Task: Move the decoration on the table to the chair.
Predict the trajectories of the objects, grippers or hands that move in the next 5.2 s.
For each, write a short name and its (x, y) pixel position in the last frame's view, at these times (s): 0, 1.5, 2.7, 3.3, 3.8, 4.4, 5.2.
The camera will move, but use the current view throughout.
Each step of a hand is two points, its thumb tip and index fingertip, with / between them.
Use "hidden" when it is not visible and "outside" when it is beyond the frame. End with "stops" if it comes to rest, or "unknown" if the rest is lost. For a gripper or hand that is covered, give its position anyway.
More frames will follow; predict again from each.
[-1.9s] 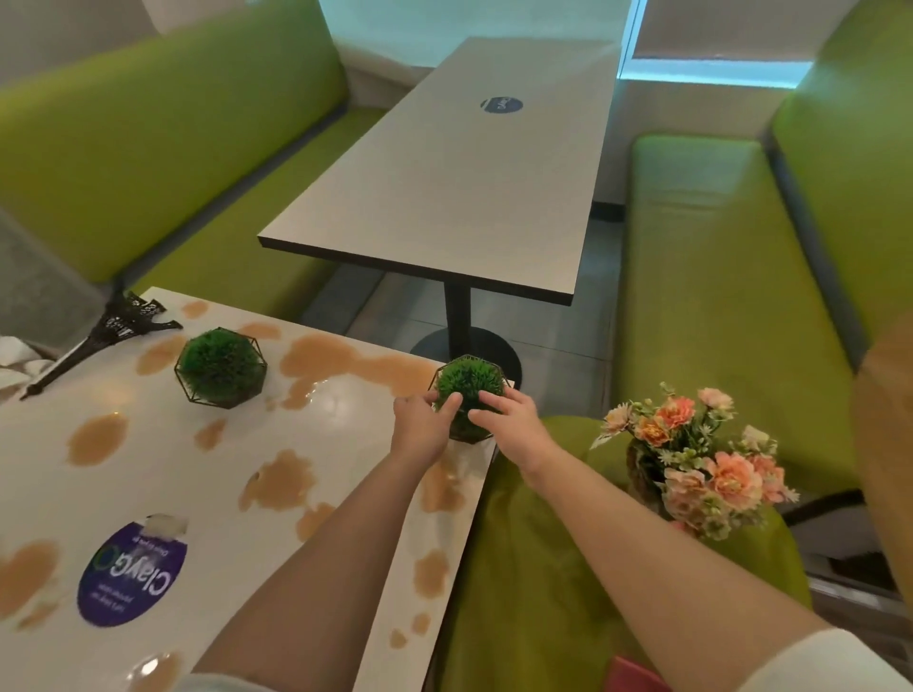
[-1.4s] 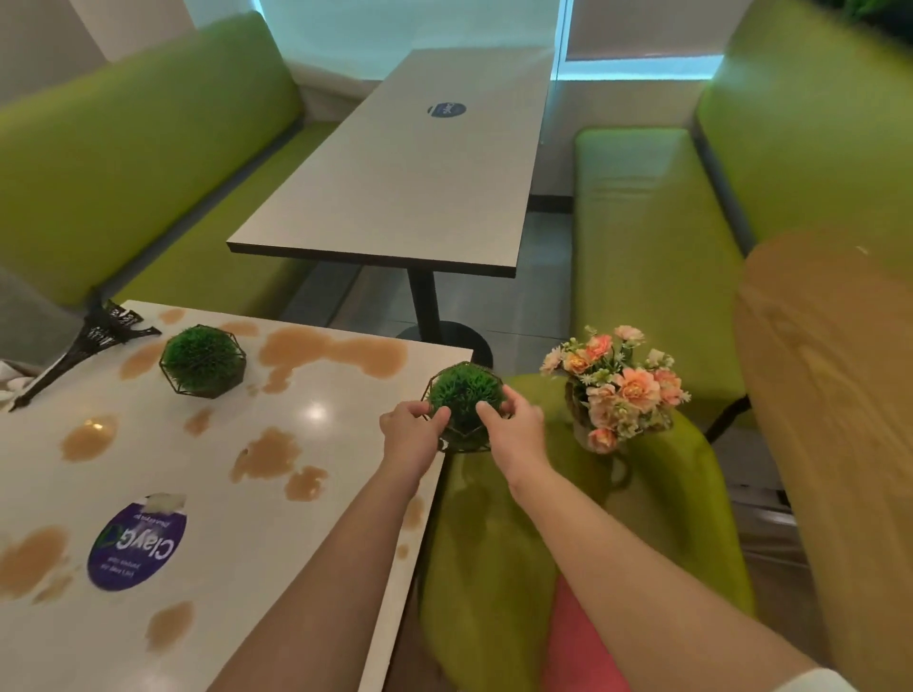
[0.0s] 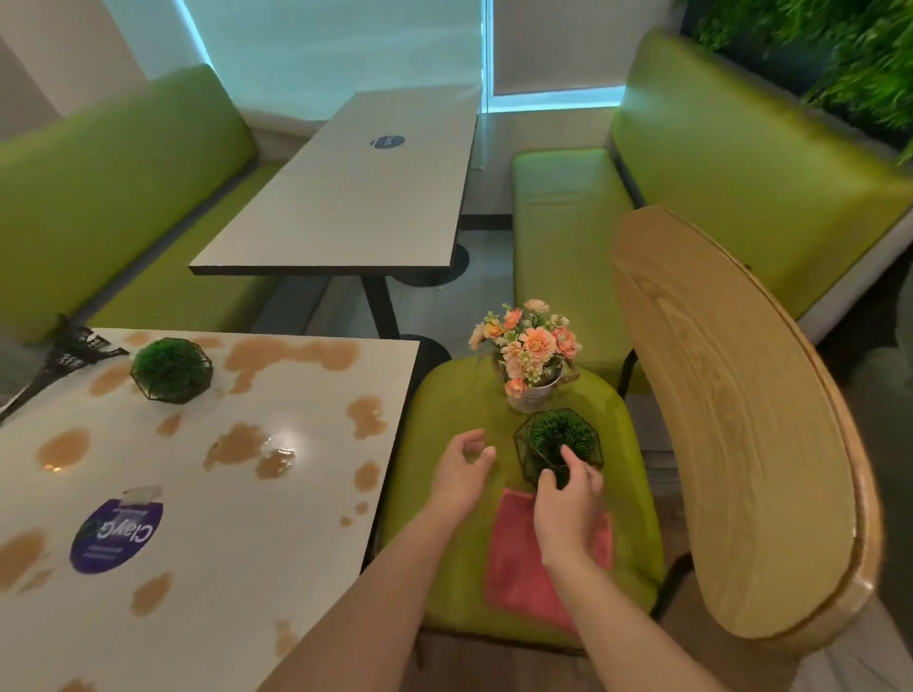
green grass ball in wire frame: (558, 447) hidden hidden (596, 449) stops
green grass ball in wire frame: (171, 370) (171, 370) (173, 368) (183, 369) (322, 413) (452, 420) (471, 397)
left hand: (491, 445)/(482, 432) outside/(9, 494) (139, 362)/(156, 368) (151, 366)/(147, 354) (286, 409)/(288, 389) (424, 423)/(416, 399) (446, 399)/(447, 384)
right hand: (550, 467)/(564, 444) (70, 481)/(97, 459) (159, 362)/(186, 368) (172, 368)/(198, 366) (311, 413)/(333, 416) (448, 424)/(481, 424) (463, 406)/(501, 401)

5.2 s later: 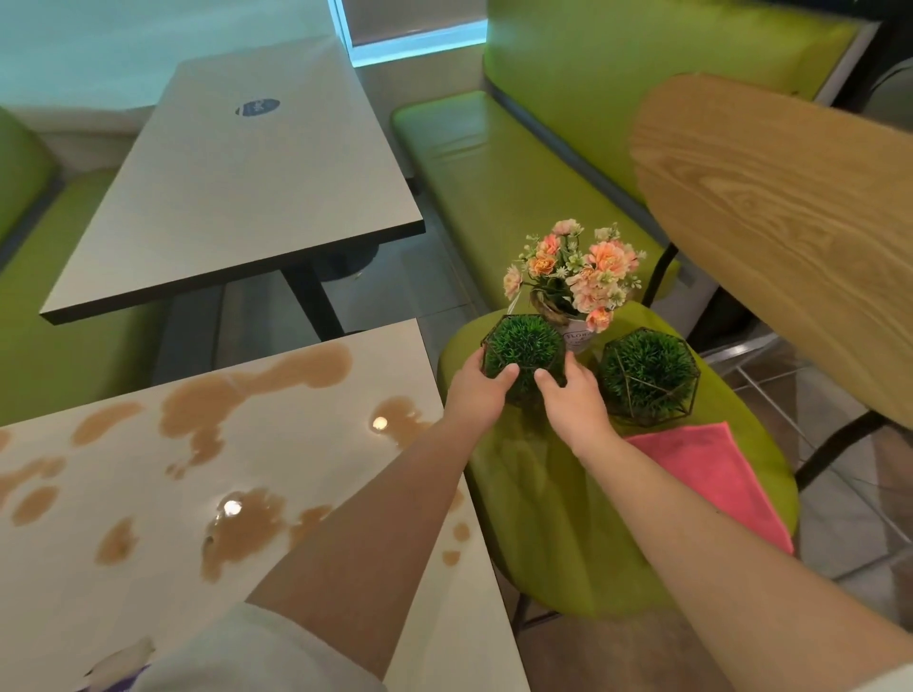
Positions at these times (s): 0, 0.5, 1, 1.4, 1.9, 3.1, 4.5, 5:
black Eiffel Tower model: outside outside outside outside outside outside (554, 428) (569, 430)
left hand: (517, 362)/(501, 347) (345, 393)/(343, 380) outside outside outside outside (559, 414)/(557, 399) (576, 411)/(561, 389)
right hand: (541, 363)/(570, 346) (409, 408)/(433, 371) outside/(15, 499) outside outside outside (563, 477)/(574, 428) (644, 505)/(657, 478)

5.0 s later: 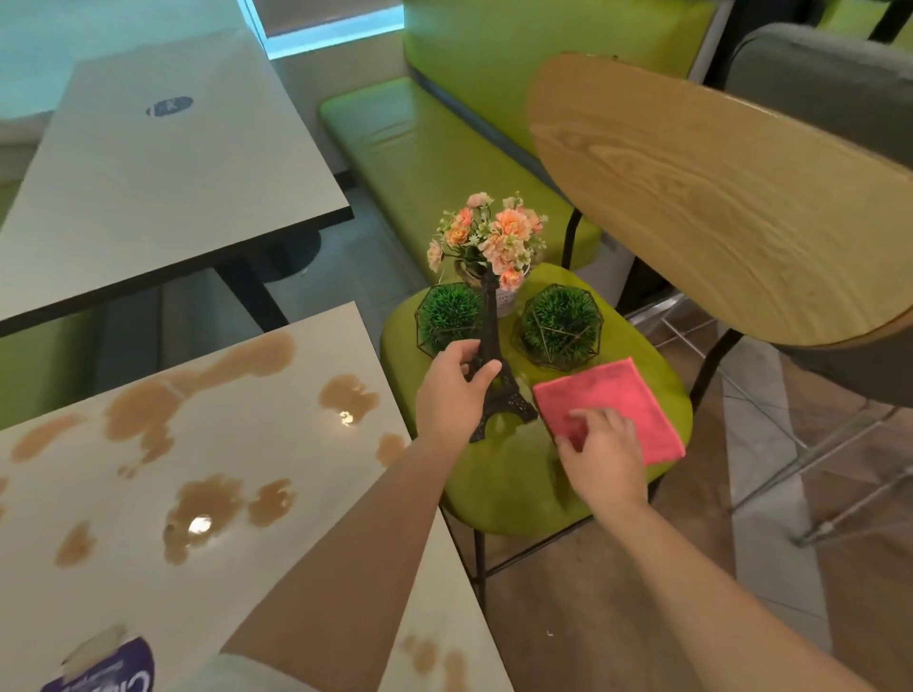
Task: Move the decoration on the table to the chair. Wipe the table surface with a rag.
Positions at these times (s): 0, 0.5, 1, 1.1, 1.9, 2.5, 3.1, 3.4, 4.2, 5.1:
pink rag: (609, 414) (608, 435) (486, 595) (471, 655) outside outside outside outside outside outside
left hand: (494, 359)/(482, 343) (501, 417)/(489, 439) (485, 524)/(493, 516) (467, 554)/(479, 536) outside/(432, 685) outside outside outside outside outside
right hand: (563, 434)/(573, 410) (591, 452)/(599, 473) (487, 599)/(469, 636) (505, 617)/(496, 641) outside/(531, 665) outside outside outside outside outside

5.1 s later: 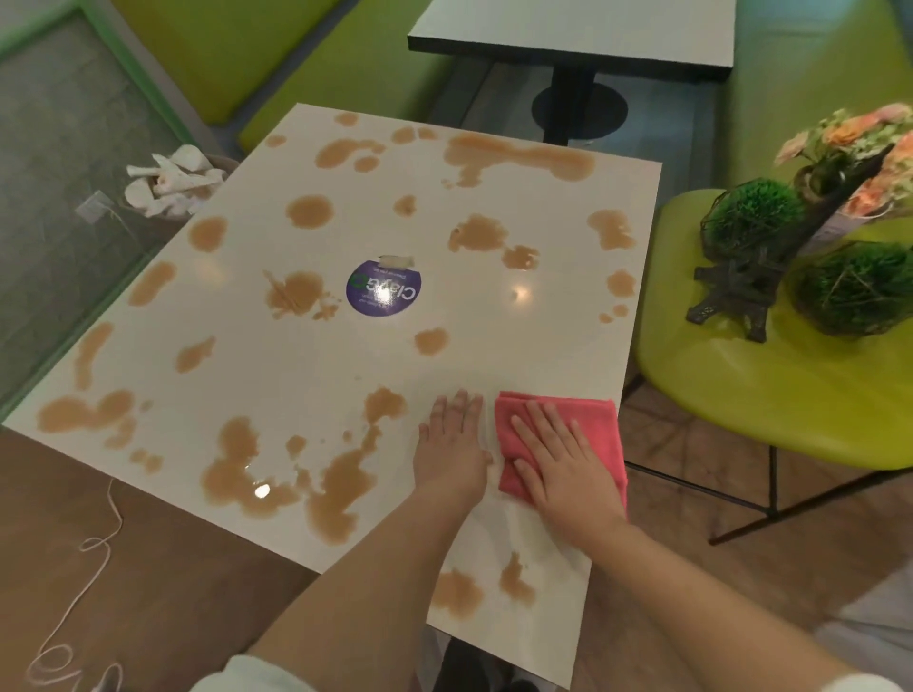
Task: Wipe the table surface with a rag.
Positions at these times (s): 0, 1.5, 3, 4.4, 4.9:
pink rag: (561, 449) (517, 558) (472, 570) (391, 426) (372, 489)
left hand: (484, 444)/(470, 389) (355, 572)/(289, 565) (354, 572)/(282, 570) (290, 537)/(254, 542) (287, 543)/(253, 538)
right hand: (520, 457)/(520, 418) (473, 581)/(456, 527) (420, 592)/(414, 538) (350, 428)/(341, 401) (334, 512)/(316, 484)

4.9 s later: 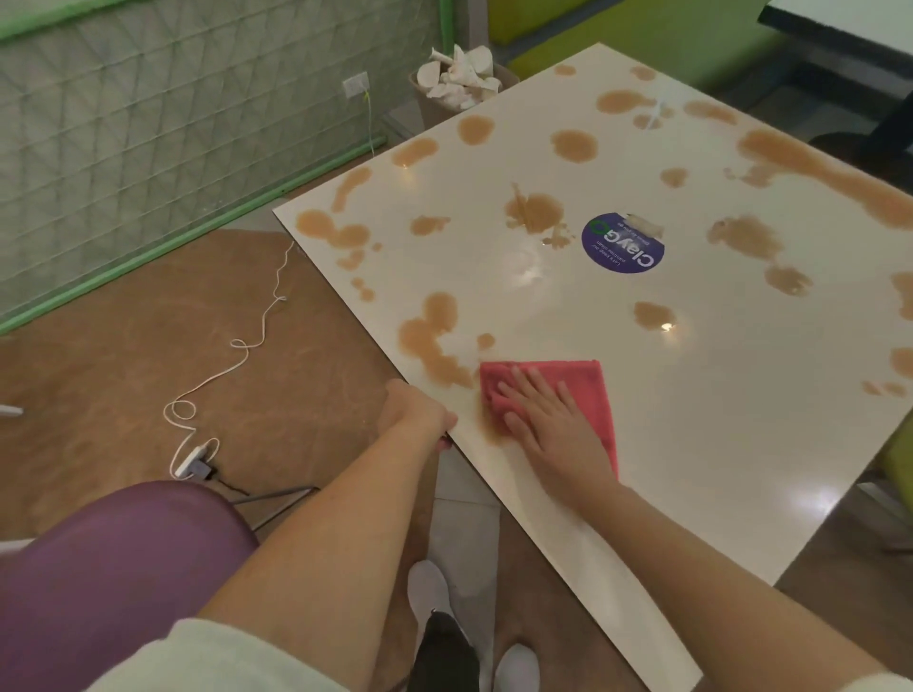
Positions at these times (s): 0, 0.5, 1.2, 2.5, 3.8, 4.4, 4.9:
pink rag: (551, 414) (600, 440) (525, 403) (436, 354) (457, 312) (440, 288) (409, 287)
left hand: (442, 418)/(413, 398) (448, 420)/(417, 403) (451, 418)/(421, 404) (376, 338)/(352, 320) (378, 338)/(353, 327) (339, 282)/(335, 297) (316, 273)/(316, 271)
right hand: (512, 413)/(497, 382) (563, 429)/(551, 398) (483, 402)/(478, 369) (393, 361)/(391, 328) (421, 312)/(413, 292) (402, 281)/(401, 265) (372, 278)/(381, 265)

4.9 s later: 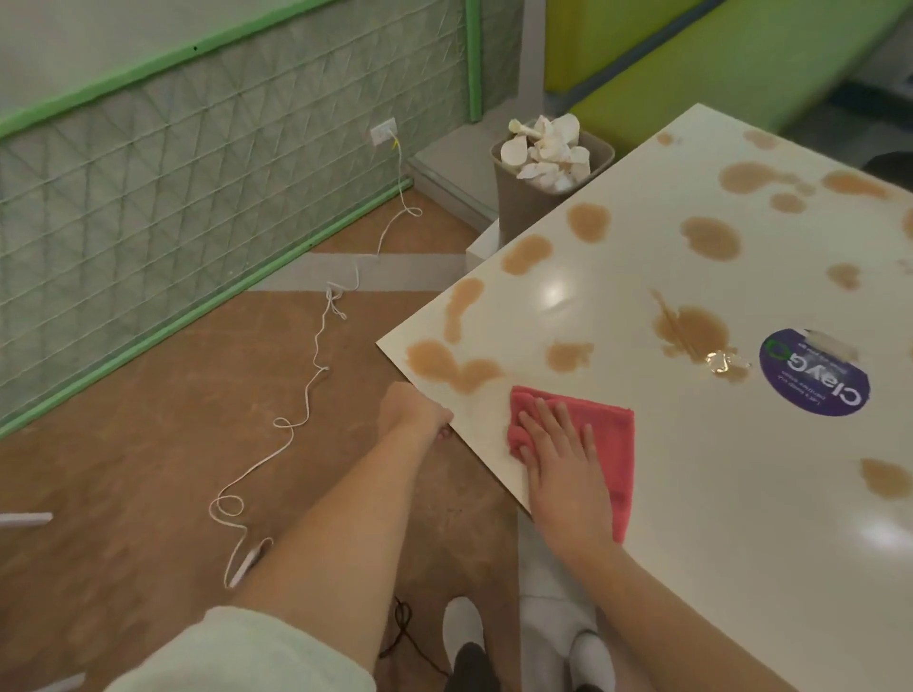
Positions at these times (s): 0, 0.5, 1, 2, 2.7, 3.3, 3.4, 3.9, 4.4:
pink rag: (573, 454) (527, 446) (517, 425) (595, 354) (528, 406) (451, 354) (482, 342) (500, 347) (529, 346)
left hand: (440, 422)/(440, 422) (445, 417)/(431, 417) (444, 421)/(435, 412) (439, 420)/(432, 414) (384, 350)/(371, 346) (387, 345)/(390, 336) (386, 342)/(390, 334) (383, 344)/(392, 335) (378, 345)/(408, 328)
right hand: (530, 447)/(524, 415) (486, 439)/(479, 409) (477, 417)/(469, 389) (554, 353)/(550, 326) (493, 388)/(488, 368) (410, 349)/(412, 335) (443, 340)/(446, 324) (460, 338)/(472, 322) (490, 339)/(501, 321)

